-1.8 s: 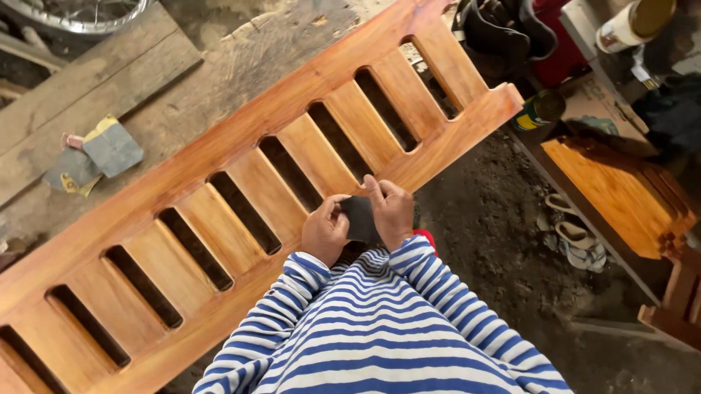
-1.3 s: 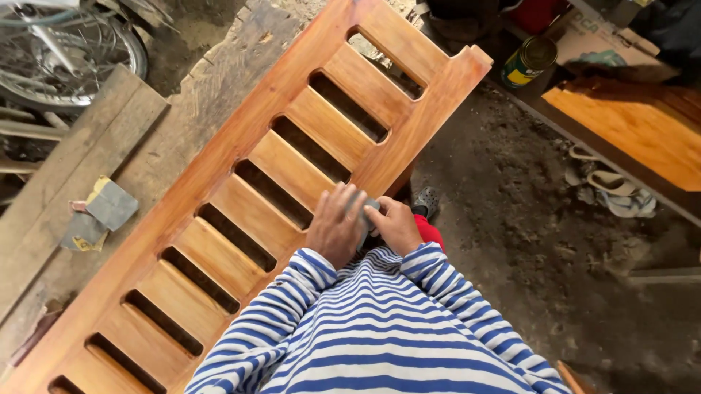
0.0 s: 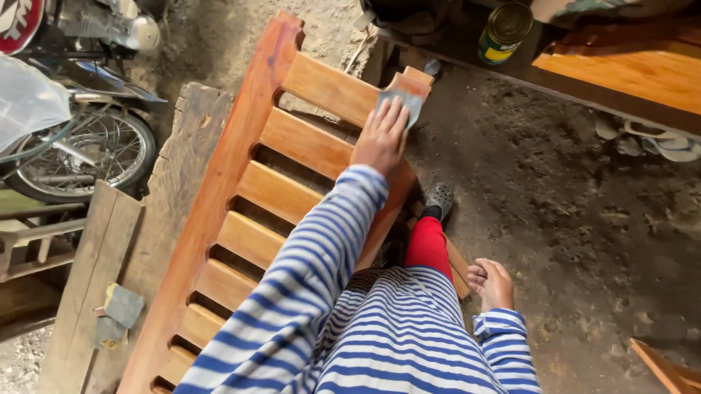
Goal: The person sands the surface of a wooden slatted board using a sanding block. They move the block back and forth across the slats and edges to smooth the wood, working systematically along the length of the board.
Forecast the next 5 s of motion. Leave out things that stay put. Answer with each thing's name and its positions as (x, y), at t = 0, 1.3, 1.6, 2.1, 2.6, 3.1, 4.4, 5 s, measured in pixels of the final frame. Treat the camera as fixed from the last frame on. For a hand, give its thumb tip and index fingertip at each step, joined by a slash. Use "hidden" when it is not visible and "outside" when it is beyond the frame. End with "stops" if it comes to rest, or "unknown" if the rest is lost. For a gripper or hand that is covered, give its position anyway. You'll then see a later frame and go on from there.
dark gray sandpaper pad: (399, 109) (403, 108) (403, 109) (350, 199) (390, 129) (341, 207) (409, 93) (361, 185)
left hand: (406, 135)/(404, 112) (410, 130)/(411, 108) (414, 132)/(409, 112) (357, 220)/(360, 198) (394, 153)/(393, 131) (349, 228)/(349, 208) (421, 116)/(417, 97) (365, 210)/(370, 189)
right hand: (482, 259)/(479, 261) (500, 255)/(501, 257) (509, 259)/(510, 261) (481, 278)/(481, 279) (500, 287)/(498, 288) (487, 262)/(486, 263) (502, 301)/(500, 302) (482, 310)/(479, 310)

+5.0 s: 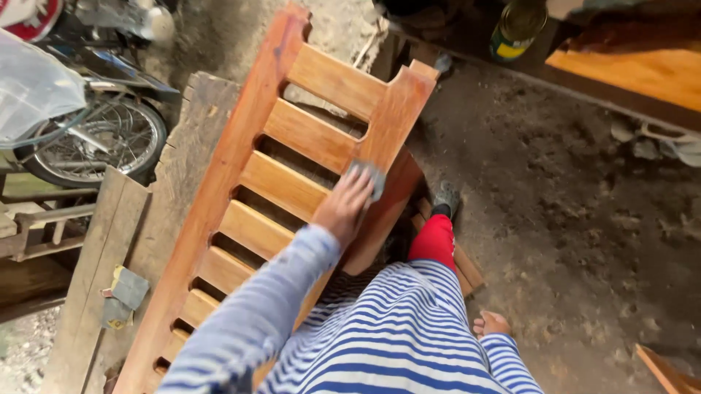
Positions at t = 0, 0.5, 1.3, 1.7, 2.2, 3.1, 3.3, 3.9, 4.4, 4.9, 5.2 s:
dark gray sandpaper pad: (365, 181) (379, 155) (368, 156) (372, 183) (386, 146) (419, 84) (389, 137) (370, 183) (374, 172) (360, 206) (435, 91)
left hand: (368, 205)/(373, 185) (383, 178)/(386, 155) (374, 183)/(375, 161) (376, 205)/(381, 186) (390, 170)/(393, 148) (431, 108)/(429, 89) (398, 161)/(398, 140) (375, 204)/(378, 184) (385, 198)/(382, 175) (368, 227)/(372, 206) (449, 117)/(446, 97)
right hand: (483, 314)/(481, 314) (492, 280)/(490, 279) (487, 300)/(487, 300) (495, 284)/(493, 285) (490, 290)/(489, 291) (495, 291)/(498, 291) (488, 290)/(489, 290) (489, 247)/(490, 247) (485, 283)/(487, 283) (487, 226)/(487, 226) (487, 246)/(489, 244)

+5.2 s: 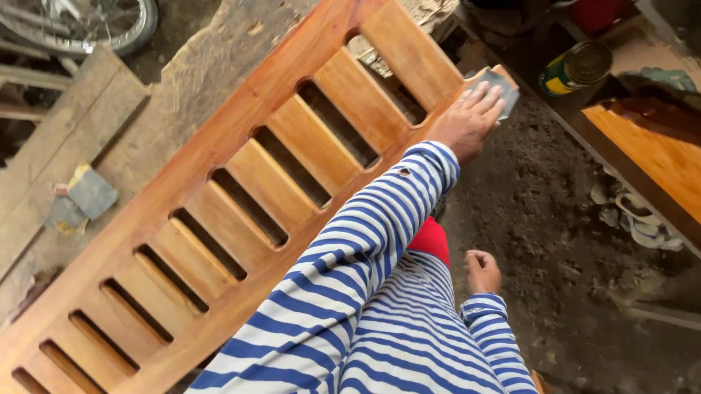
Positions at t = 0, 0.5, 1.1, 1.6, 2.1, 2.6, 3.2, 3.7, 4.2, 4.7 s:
dark gray sandpaper pad: (494, 94) (271, 269) (283, 190) (254, 150) (310, 228) (272, 192) (265, 163) (247, 151) (290, 206) (297, 182)
left hand: (496, 126)/(501, 104) (273, 293)/(282, 272) (292, 212)/(288, 190) (279, 160)/(261, 145) (332, 231)/(314, 218) (296, 198)/(278, 184) (291, 171)/(271, 157) (268, 163)/(256, 147) (307, 214)/(294, 198) (322, 190)/(304, 172)
right hand: (468, 255)/(470, 253) (438, 129)/(448, 109) (390, 117)/(399, 100) (390, 119)/(399, 95) (407, 105)/(409, 75) (410, 105)/(412, 73) (412, 103)/(412, 74) (415, 103)/(413, 72) (412, 102)/(411, 72) (416, 99)/(417, 66)

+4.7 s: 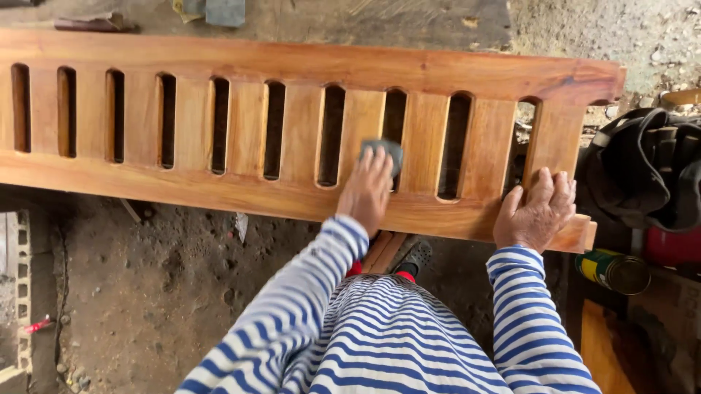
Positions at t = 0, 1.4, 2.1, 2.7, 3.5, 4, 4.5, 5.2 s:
dark gray sandpaper pad: (380, 158) (427, 137) (416, 155) (415, 166) (414, 182) (411, 181) (389, 187) (413, 125)
left hand: (391, 181)/(392, 156) (446, 163)/(439, 132) (346, 183)/(340, 161) (275, 187)/(237, 161) (265, 173)/(239, 141) (264, 94)/(240, 64) stops
right hand: (518, 190)/(544, 170) (522, 188)/(541, 171) (406, 142)/(414, 140) (412, 135)/(420, 137) (417, 133)/(425, 137) (418, 132)/(424, 147) (399, 141)/(406, 161) (419, 72)/(426, 98)

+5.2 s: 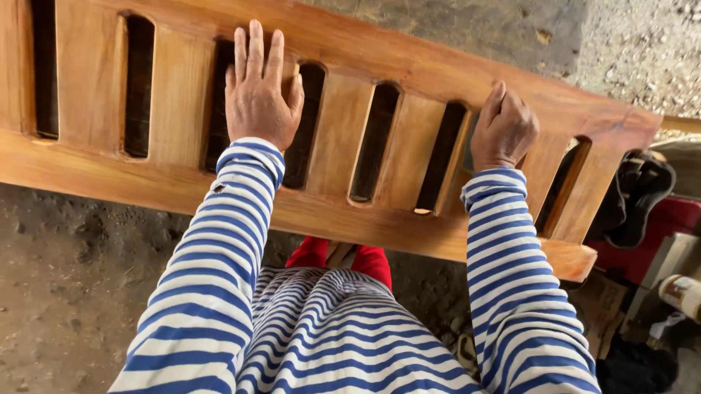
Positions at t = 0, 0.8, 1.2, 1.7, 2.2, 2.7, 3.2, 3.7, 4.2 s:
dark gray sandpaper pad: (474, 148) (474, 134) (457, 176) (435, 209) (491, 113) (439, 201) (470, 148) (466, 156) (458, 194)
right hand: (499, 91)/(496, 120) (500, 79)/(493, 104) (476, 119)/(475, 150) (461, 154)/(456, 185) (523, 44)/(515, 82) (464, 142)/(464, 175) (498, 85)/(494, 112) (491, 94)/(488, 124) (484, 134)/(482, 157)

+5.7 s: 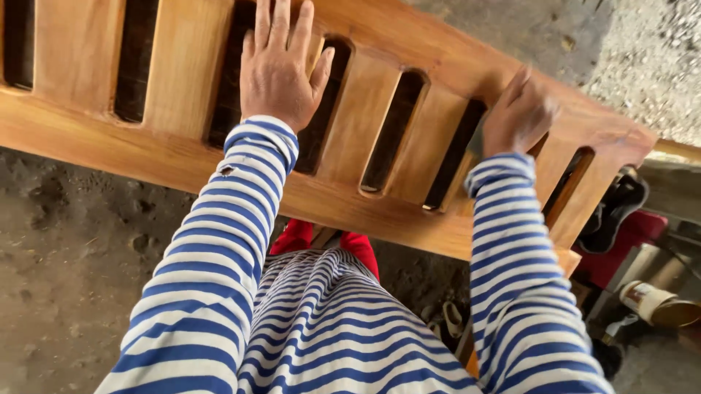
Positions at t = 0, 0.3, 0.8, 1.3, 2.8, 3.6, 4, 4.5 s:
dark gray sandpaper pad: (482, 136) (457, 184) (495, 130) (442, 217) (455, 202) (461, 195) (462, 181) (483, 133)
left hand: (329, 47)/(307, 5) (327, 42)/(310, 15) (332, 49)/(309, 1) (327, 47)/(306, 0) (370, 149)/(363, 116) stops
right hand: (524, 73)/(513, 106) (495, 121)/(483, 148) (536, 57)/(524, 98) (477, 161)/(472, 195) (450, 197)/(490, 199) (460, 184)/(478, 197) (454, 166)/(482, 177) (471, 119)/(497, 133)

